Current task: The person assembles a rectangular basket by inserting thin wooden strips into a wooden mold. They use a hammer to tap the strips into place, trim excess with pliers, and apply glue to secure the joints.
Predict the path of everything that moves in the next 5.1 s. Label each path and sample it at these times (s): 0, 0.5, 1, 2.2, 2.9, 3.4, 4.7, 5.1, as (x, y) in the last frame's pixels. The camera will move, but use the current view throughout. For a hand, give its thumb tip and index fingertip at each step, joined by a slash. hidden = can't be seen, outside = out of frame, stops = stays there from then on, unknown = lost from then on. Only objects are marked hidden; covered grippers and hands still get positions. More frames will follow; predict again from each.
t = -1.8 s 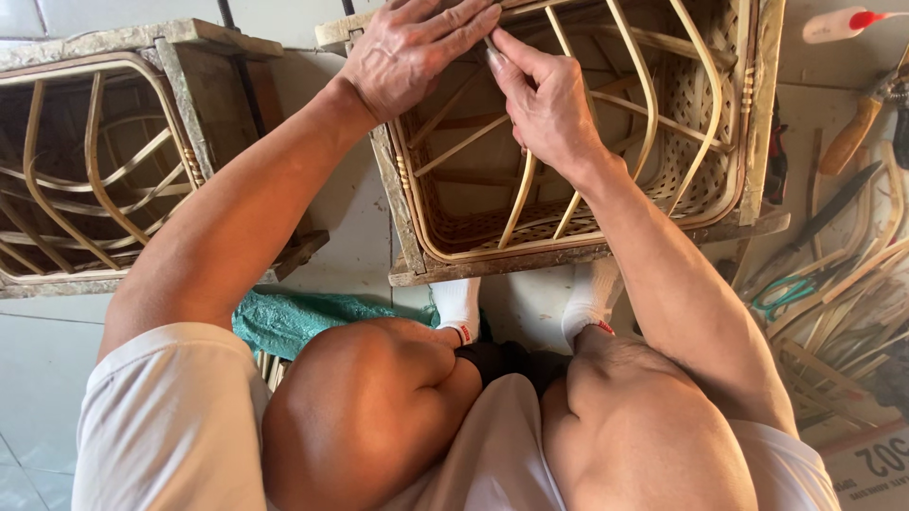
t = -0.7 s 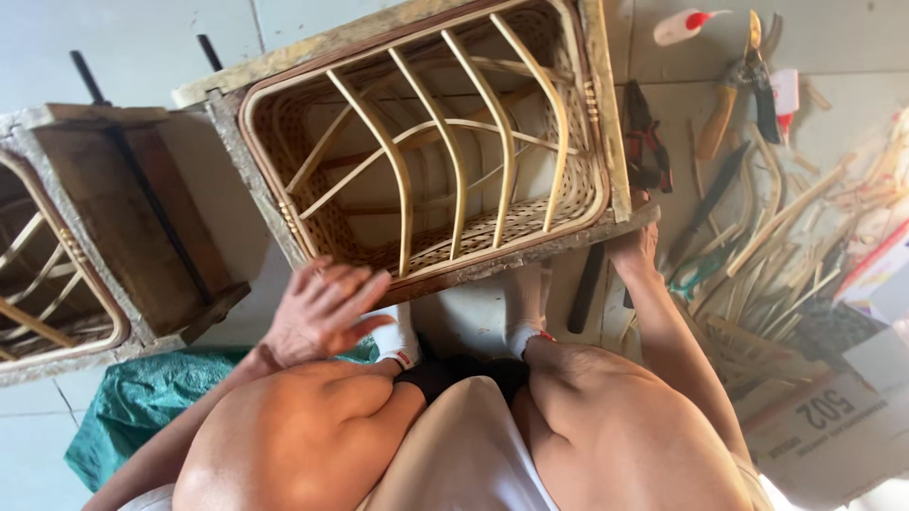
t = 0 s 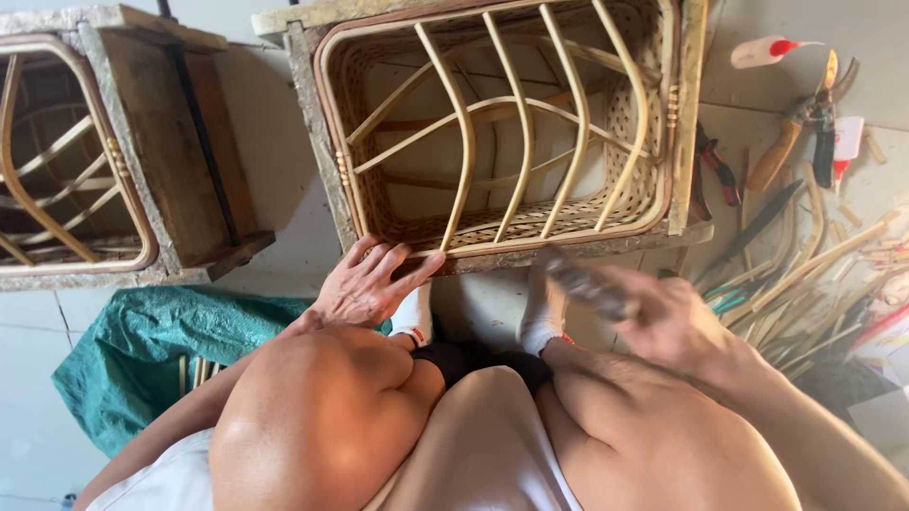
dark hammer: (604, 295) (576, 272) (727, 271) outside outside outside outside (333, 82)
left hand: (416, 321)/(440, 254) (405, 279)/(450, 245) (435, 277)/(441, 233) outside outside outside (390, 144)/(303, 81) (336, 224)/(341, 185)
right hand: (608, 308)/(597, 277) (583, 292)/(582, 244) (710, 283)/(711, 273) outside outside outside outside (342, 111)/(332, 88)

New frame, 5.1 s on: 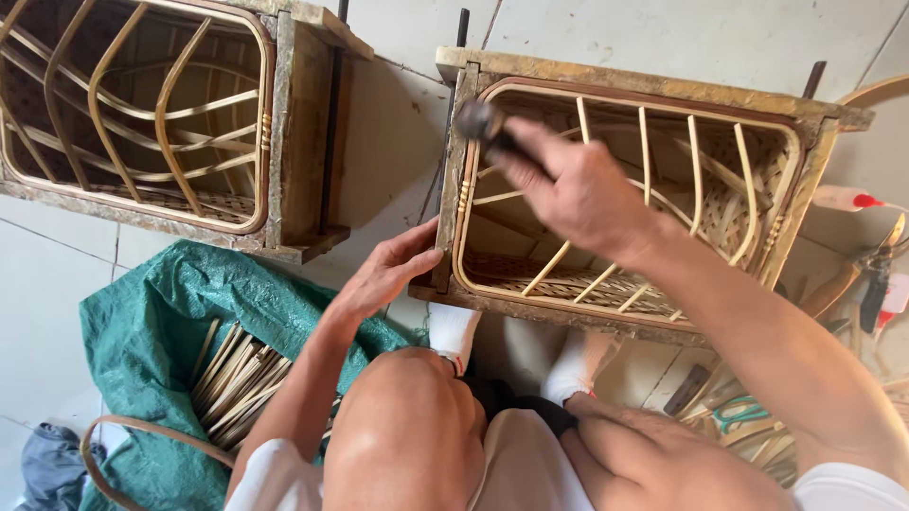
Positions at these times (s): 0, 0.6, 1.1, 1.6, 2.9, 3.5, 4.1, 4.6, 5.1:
rectangular woven basket in wooden mold: (625, 202) (625, 202) (625, 202) (625, 202) (625, 202) (625, 202) (625, 202) (588, 144) (596, 133)
dark hammer: (508, 146) (458, 288) (767, 230) (778, 121) (797, 336) (716, 391) (888, 330) (884, 136) (784, 290)
left hand: (437, 254)/(443, 219) (414, 244)/(434, 233) (484, 128)/(489, 110) (615, 39)/(564, 83) (503, 332)/(525, 303) (504, 344)/(531, 312) (481, 294)/(511, 261) (470, 230)/(431, 186) (506, 100)/(490, 35)
right hand: (508, 171)/(497, 147) (475, 306)/(468, 260) (744, 247)/(729, 257) (774, 129)/(748, 140) (787, 345)/(778, 343) (712, 411)/(719, 384) (858, 333)/(853, 343) (845, 143)/(849, 140) (765, 282)/(756, 284)

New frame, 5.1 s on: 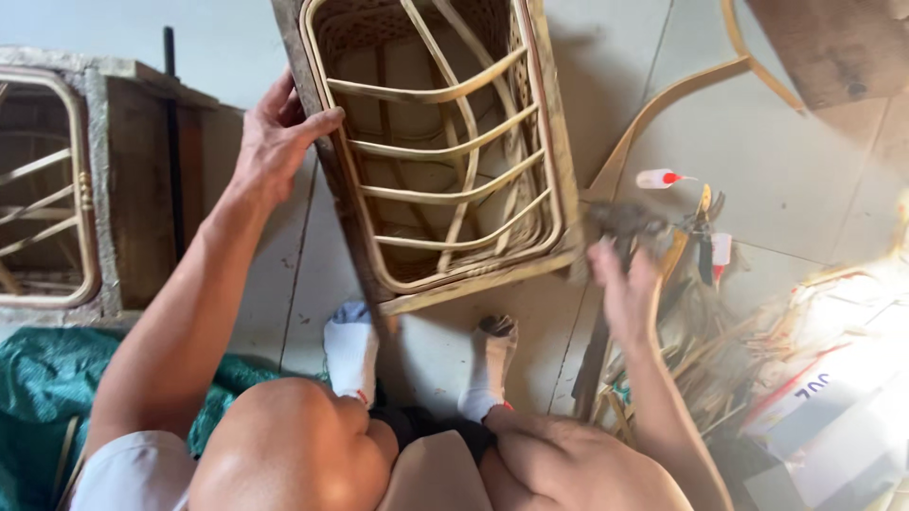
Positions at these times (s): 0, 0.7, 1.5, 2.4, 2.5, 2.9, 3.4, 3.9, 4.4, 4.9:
rectangular woven basket in wooden mold: (433, 135) (458, 146) (439, 122) (440, 131) (440, 131) (440, 131) (452, 142) (461, 138) (460, 146) (452, 144)
dark hammer: (622, 248) (605, 212) (532, 211) (399, 311) (386, 315) (454, 328) (602, 355) (564, 341) stops
red and black pliers: (613, 251) (613, 251) (613, 251) (613, 251) (613, 251) (613, 251) (613, 251) (613, 251) (613, 251) (650, 239)
left hand: (338, 113)/(311, 54) (364, 198)/(342, 148) (353, 231)/(330, 192) (297, 200)/(337, 191) (298, 198)/(335, 189) (317, 203)/(328, 192) (418, 326)/(414, 283) (424, 312)/(417, 279) (425, 318)/(417, 284) (395, 304)/(393, 265)
right hand: (605, 244)/(602, 248) (590, 214)/(585, 208) (523, 228)/(521, 229) (408, 330)/(392, 289) (403, 336)/(392, 294) (462, 351)/(454, 312) (591, 379)/(599, 369) (553, 349)/(565, 338) (614, 272)/(643, 242) (637, 269)/(652, 275)

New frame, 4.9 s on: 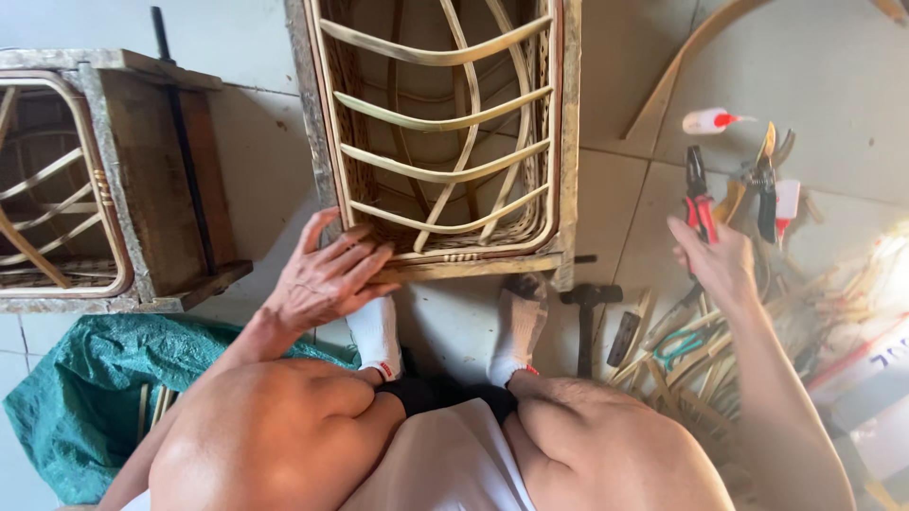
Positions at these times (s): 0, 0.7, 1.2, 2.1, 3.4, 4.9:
rectangular woven basket in wooden mold: (440, 106) (424, 108) (417, 110) (418, 100) (407, 104) (412, 89)
red and black pliers: (697, 199) (526, 241) (509, 239) (418, 223) (572, 214) (480, 9)
left hand: (395, 283)/(388, 243) (361, 282)/(405, 252) (366, 278)/(401, 246) (338, 241)/(305, 195) (340, 239)/(299, 188) (274, 47)/(266, 29)
right hand: (679, 235)/(697, 240) (583, 257)/(553, 224) (563, 247)/(561, 235) (472, 232)/(447, 201) (564, 259)/(575, 243) (499, 87)/(479, 58)

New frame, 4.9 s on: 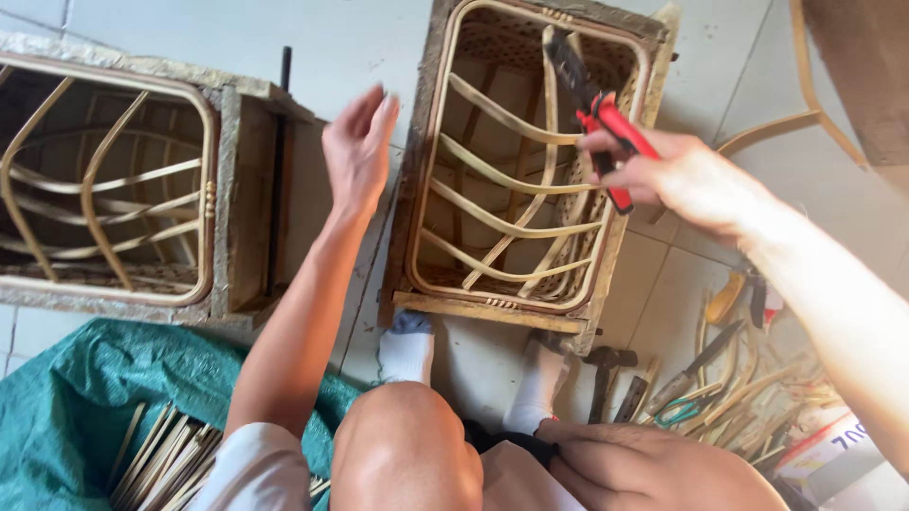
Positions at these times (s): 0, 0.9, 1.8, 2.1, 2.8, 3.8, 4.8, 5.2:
red and black pliers: (594, 111) (585, 73) (623, 249) stops
left hand: (392, 101)/(376, 82) (452, 43)/outside (445, 39)/outside (444, 39)/outside (556, 83)/(559, 17) (441, 324)/(463, 282) (448, 322)/(448, 283) (466, 329)/(467, 290)
right hand: (615, 178)/(588, 148) (602, 123)/(579, 112) (600, 278)/(622, 268) (596, 278)/(619, 267) (600, 279)/(621, 269) (599, 278)/(621, 268) (685, 239)/(717, 240) (603, 300)/(641, 281)

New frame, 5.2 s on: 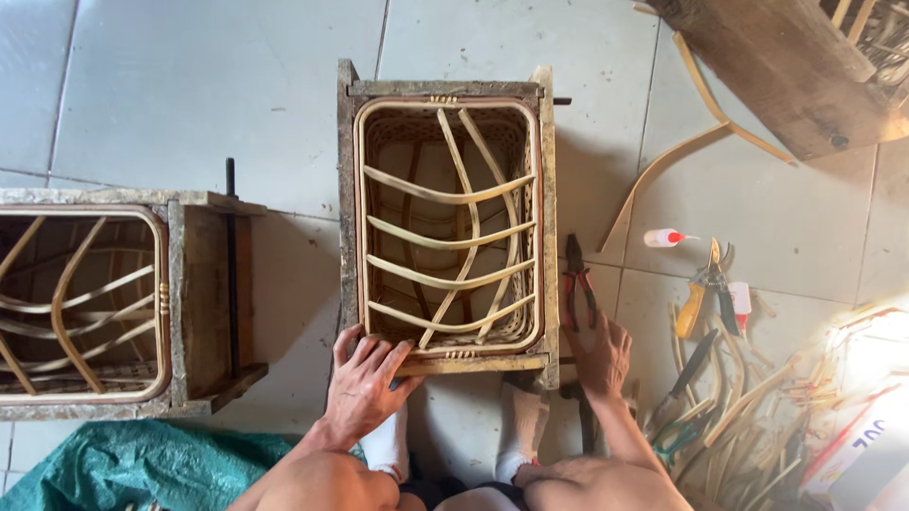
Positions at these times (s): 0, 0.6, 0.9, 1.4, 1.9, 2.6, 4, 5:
red and black pliers: (577, 277) (607, 285) (624, 253) (612, 300) (602, 305) stops
white glue bottle with red cap and thin nozzle: (663, 238) (663, 238) (663, 238) (663, 238) (691, 235) (469, 111) (443, 92) (477, 92)
left hand: (417, 378)/(408, 340) (377, 344)/(357, 317) (362, 312)/(345, 278) (375, 310)/(361, 279) (368, 310)/(357, 277) (367, 302)/(352, 276) (379, 311)/(362, 281) (382, 311)/(366, 281)
right hand: (566, 330)/(601, 307) (608, 295)/(600, 294) (626, 291)/(612, 282) (608, 320)/(619, 325) (672, 234)/(687, 236) (500, 135)/(506, 97) (498, 111)/(495, 85) (521, 104)/(520, 84)

